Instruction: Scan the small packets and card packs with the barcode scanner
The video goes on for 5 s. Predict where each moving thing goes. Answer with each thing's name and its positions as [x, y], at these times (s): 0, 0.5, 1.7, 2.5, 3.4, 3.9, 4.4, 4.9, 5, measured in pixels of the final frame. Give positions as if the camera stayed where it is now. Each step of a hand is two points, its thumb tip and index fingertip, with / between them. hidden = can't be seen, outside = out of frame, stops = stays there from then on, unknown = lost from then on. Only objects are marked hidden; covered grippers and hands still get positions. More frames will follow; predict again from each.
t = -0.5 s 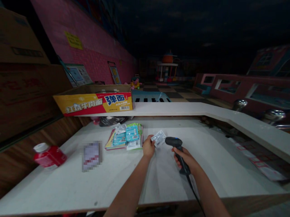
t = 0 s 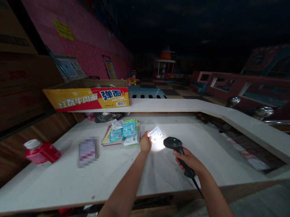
black barcode scanner: [179, 152] [179, 144] [180, 146] [180, 145] [174, 156] [176, 150] [183, 143] [188, 142] [187, 142]
small white packet: [156, 134] [155, 135] [118, 130] [150, 132] [154, 135] [154, 134] [159, 135] [168, 126] [169, 125]
left hand: [150, 138]/[151, 133] [151, 138]/[152, 133] [114, 136]/[111, 133] [144, 134]/[143, 136] [148, 136]/[149, 134] [151, 137]/[150, 135] [156, 142]/[158, 138] [168, 134]/[170, 129] [169, 134]/[170, 129]
right hand: [173, 152]/[176, 155] [180, 139]/[176, 142] [180, 142]/[178, 142] [180, 140]/[177, 141] [168, 156]/[171, 158] [171, 147]/[172, 150] [184, 138]/[179, 140] [190, 137]/[185, 140] [190, 137]/[185, 139]

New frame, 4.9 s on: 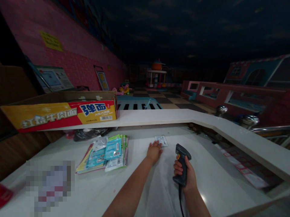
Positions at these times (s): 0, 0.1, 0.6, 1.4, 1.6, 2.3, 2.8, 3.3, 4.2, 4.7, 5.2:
black barcode scanner: [182, 162] [182, 162] [178, 165] [179, 165] [178, 166] [166, 180] [169, 174] [179, 161] [180, 160] [180, 161] [181, 164]
small blue packet: [113, 149] [113, 149] [113, 149] [114, 152] [117, 149] [131, 151] [133, 152] [151, 144] [153, 140] [154, 143] [154, 143]
left hand: [161, 151]/[163, 145] [162, 151]/[163, 144] [122, 158]/[126, 152] [111, 151]/[106, 151] [114, 149]/[112, 150] [128, 154]/[125, 153] [130, 154]/[127, 153] [148, 146]/[148, 144] [162, 152]/[163, 146] [158, 152]/[157, 145] [103, 146]/[96, 145]
right hand: [184, 156]/[179, 159] [184, 156]/[179, 158] [179, 161]/[174, 162] [179, 161]/[175, 162] [178, 161]/[174, 162] [159, 180]/[159, 182] [166, 169]/[164, 172] [180, 156]/[175, 158] [181, 154]/[176, 157] [181, 155]/[177, 158] [181, 159]/[178, 160]

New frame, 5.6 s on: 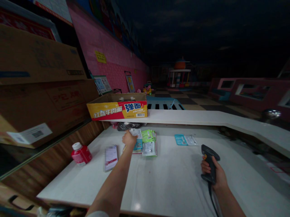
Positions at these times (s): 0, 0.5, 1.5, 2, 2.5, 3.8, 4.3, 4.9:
black barcode scanner: [210, 161] [208, 160] [204, 166] [212, 162] [213, 160] [214, 162] stops
small white packet: [136, 133] [159, 133] [172, 155] [175, 148] [190, 135] [191, 139] stops
left hand: [137, 136]/[130, 132] [157, 135]/[156, 136] [168, 153]/[169, 154] [173, 147]/[171, 148] [190, 137]/[188, 136] [178, 144]/[178, 138] [138, 142]/[131, 139] [138, 139]/[137, 140]
right hand: [210, 157]/[206, 158] [207, 155]/[202, 157] [198, 163]/[198, 166] [214, 156]/[209, 160] [215, 155]/[210, 157] [214, 158]/[210, 159] stops

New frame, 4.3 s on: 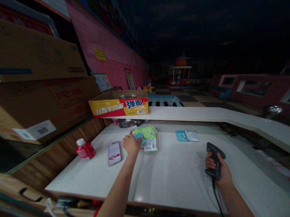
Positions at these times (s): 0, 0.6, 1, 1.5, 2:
black barcode scanner: [215, 158] [214, 157] [209, 155] [200, 168] [205, 157]
small blue packet: [139, 140] [141, 135] [170, 142] stops
left hand: [140, 138]/[132, 135] [140, 135]/[139, 136] [169, 145]/[167, 145] stops
right hand: [215, 155]/[212, 155] [215, 153]/[211, 154] [208, 149]/[203, 153] [195, 164]/[194, 168] [203, 150]/[200, 155]

